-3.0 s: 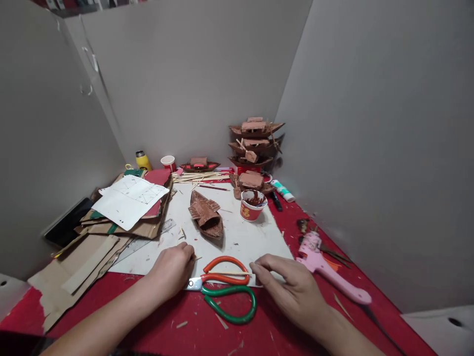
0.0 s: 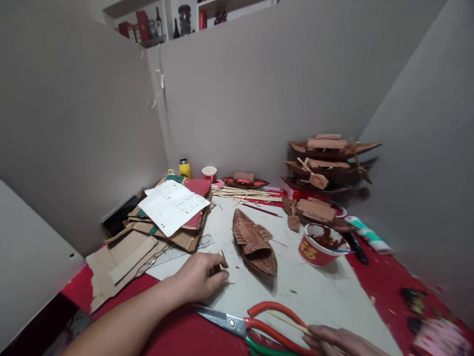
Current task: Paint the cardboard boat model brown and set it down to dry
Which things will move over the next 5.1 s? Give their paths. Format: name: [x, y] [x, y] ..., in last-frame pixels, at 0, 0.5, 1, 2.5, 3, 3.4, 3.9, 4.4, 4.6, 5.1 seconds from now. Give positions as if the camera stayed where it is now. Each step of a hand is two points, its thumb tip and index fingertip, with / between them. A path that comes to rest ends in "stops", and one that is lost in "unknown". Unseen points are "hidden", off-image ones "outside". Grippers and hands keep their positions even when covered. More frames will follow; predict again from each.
scissors with orange and green handles: [246, 328] [246, 328] [246, 328] [248, 327] [256, 320] [263, 314] [273, 306] [283, 314] [279, 312] [258, 331]
cardboard strip: [133, 259] [140, 251] [143, 267] [204, 262] [192, 236] [188, 235] [225, 254] [237, 258] [237, 259] [206, 287]
long thin wooden stick: hidden hidden [282, 306] [265, 282] stops
left hand: [227, 276]/[231, 274] [145, 248]/[141, 244] [157, 260]/[152, 252] [214, 252]/[214, 252] [193, 236]/[192, 237] [189, 237]/[181, 230] [239, 261]/[215, 244] [256, 269]/[225, 246] [254, 266]/[225, 243] [224, 293]/[202, 272]

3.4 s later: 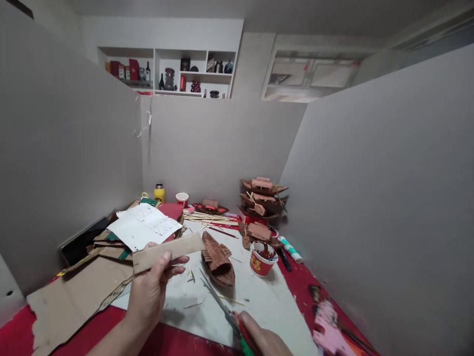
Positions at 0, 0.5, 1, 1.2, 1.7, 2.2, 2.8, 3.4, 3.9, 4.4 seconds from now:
scissors with orange and green handles: [229, 325] [239, 315] [251, 319] [249, 319] [231, 342] [232, 352] [238, 355] [269, 307] [262, 319] [255, 313]
cardboard strip: [168, 252] [204, 266] [216, 270] [215, 271] [188, 301] [177, 308] [186, 317] [155, 286] [158, 274] [158, 274]
small cardboard square: hidden hidden hidden hidden hidden [203, 287] [215, 293] [227, 294] [219, 296] [207, 279]
left hand: [173, 251]/[163, 247] [210, 266]/[192, 257] [221, 271]/[199, 259] [220, 270]/[199, 257] [198, 299]/[179, 286] [188, 310]/[169, 296] [204, 314]/[181, 302] [167, 283]/[158, 274] [205, 311]/[206, 295] [202, 275]/[197, 270]

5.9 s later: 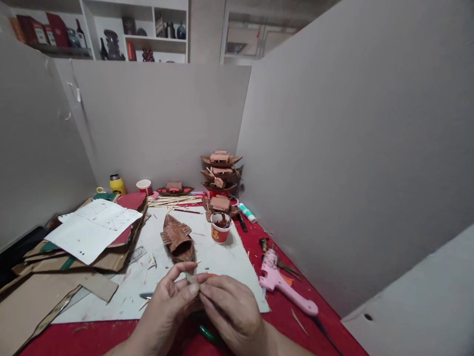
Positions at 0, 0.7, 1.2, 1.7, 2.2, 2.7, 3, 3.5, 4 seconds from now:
small cardboard square: [193, 281] [185, 278] [191, 283] [190, 292] [193, 300] [194, 302] [194, 303] [196, 303] [197, 288]
left hand: [197, 280]/[194, 265] [186, 279]/[195, 264] [189, 287]/[196, 271] [189, 296]/[201, 277] [189, 302]/[204, 295] [191, 305]/[206, 296] [192, 304]/[205, 297] [194, 302]/[211, 293] [199, 314]/[202, 289]
right hand: [207, 298]/[195, 296] [210, 300]/[201, 288] [201, 308]/[198, 284] [207, 297]/[203, 285] [205, 296]/[205, 294] [206, 292]/[208, 298] [207, 289]/[209, 299] [215, 300]/[212, 310] [217, 292]/[218, 304]

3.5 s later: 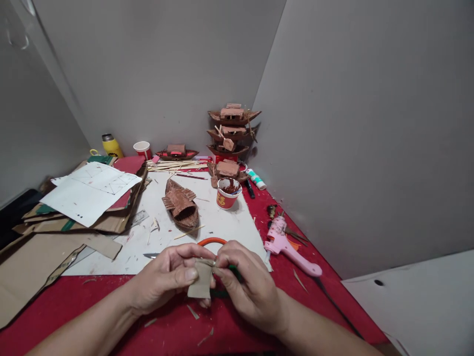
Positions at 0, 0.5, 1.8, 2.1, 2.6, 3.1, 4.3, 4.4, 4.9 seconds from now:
small cardboard square: [201, 279] [200, 261] [200, 262] [200, 257] [194, 255] [197, 257] [203, 267] stops
left hand: [198, 274]/[216, 260] [202, 281]/[205, 255] [208, 277]/[207, 244] [203, 270]/[202, 242] [192, 254]/[198, 237] [199, 254]/[203, 244] [203, 255]/[203, 247] [203, 255]/[203, 245] [201, 258]/[206, 252]
right hand: [220, 268]/[217, 277] [223, 261]/[224, 272] [208, 253]/[209, 261] [206, 254]/[205, 260] [211, 268]/[213, 269] [207, 272]/[203, 268] [209, 270]/[209, 279] [208, 272]/[208, 277] [202, 273]/[209, 275]

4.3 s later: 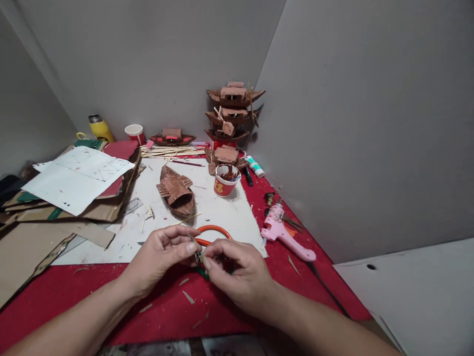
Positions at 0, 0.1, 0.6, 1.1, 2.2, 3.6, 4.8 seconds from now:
small cardboard square: [199, 256] [199, 256] [199, 253] [198, 246] [200, 246] [196, 243] [203, 252]
left hand: [198, 244]/[199, 235] [198, 244]/[199, 233] [197, 247]/[202, 241] [197, 249]/[205, 234] [208, 263]/[209, 241] [197, 257]/[201, 259] [194, 255]/[197, 270]
right hand: [205, 259]/[205, 268] [204, 261]/[204, 266] [197, 262]/[205, 264] [197, 253]/[205, 256] [198, 254]/[208, 254] [204, 253]/[210, 269] [203, 260]/[208, 269]

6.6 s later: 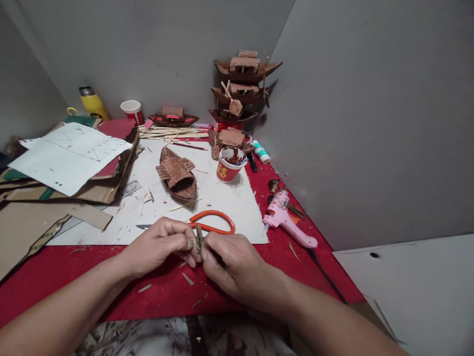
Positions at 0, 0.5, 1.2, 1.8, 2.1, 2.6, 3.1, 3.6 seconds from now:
small cardboard square: [199, 241] [197, 227] [191, 227] [193, 229] [195, 231] [197, 237] stops
left hand: [193, 248]/[196, 256] [201, 238]/[203, 212] [191, 231]/[198, 211] [198, 232]/[195, 214] [200, 232]/[200, 217] [199, 241]/[204, 223] [202, 244]/[203, 223] [202, 240]/[202, 219]
right hand: [203, 251]/[203, 267] [207, 226]/[206, 238] [216, 226]/[216, 228] [208, 248]/[198, 250] [209, 248]/[200, 253] [200, 250]/[206, 252] stops

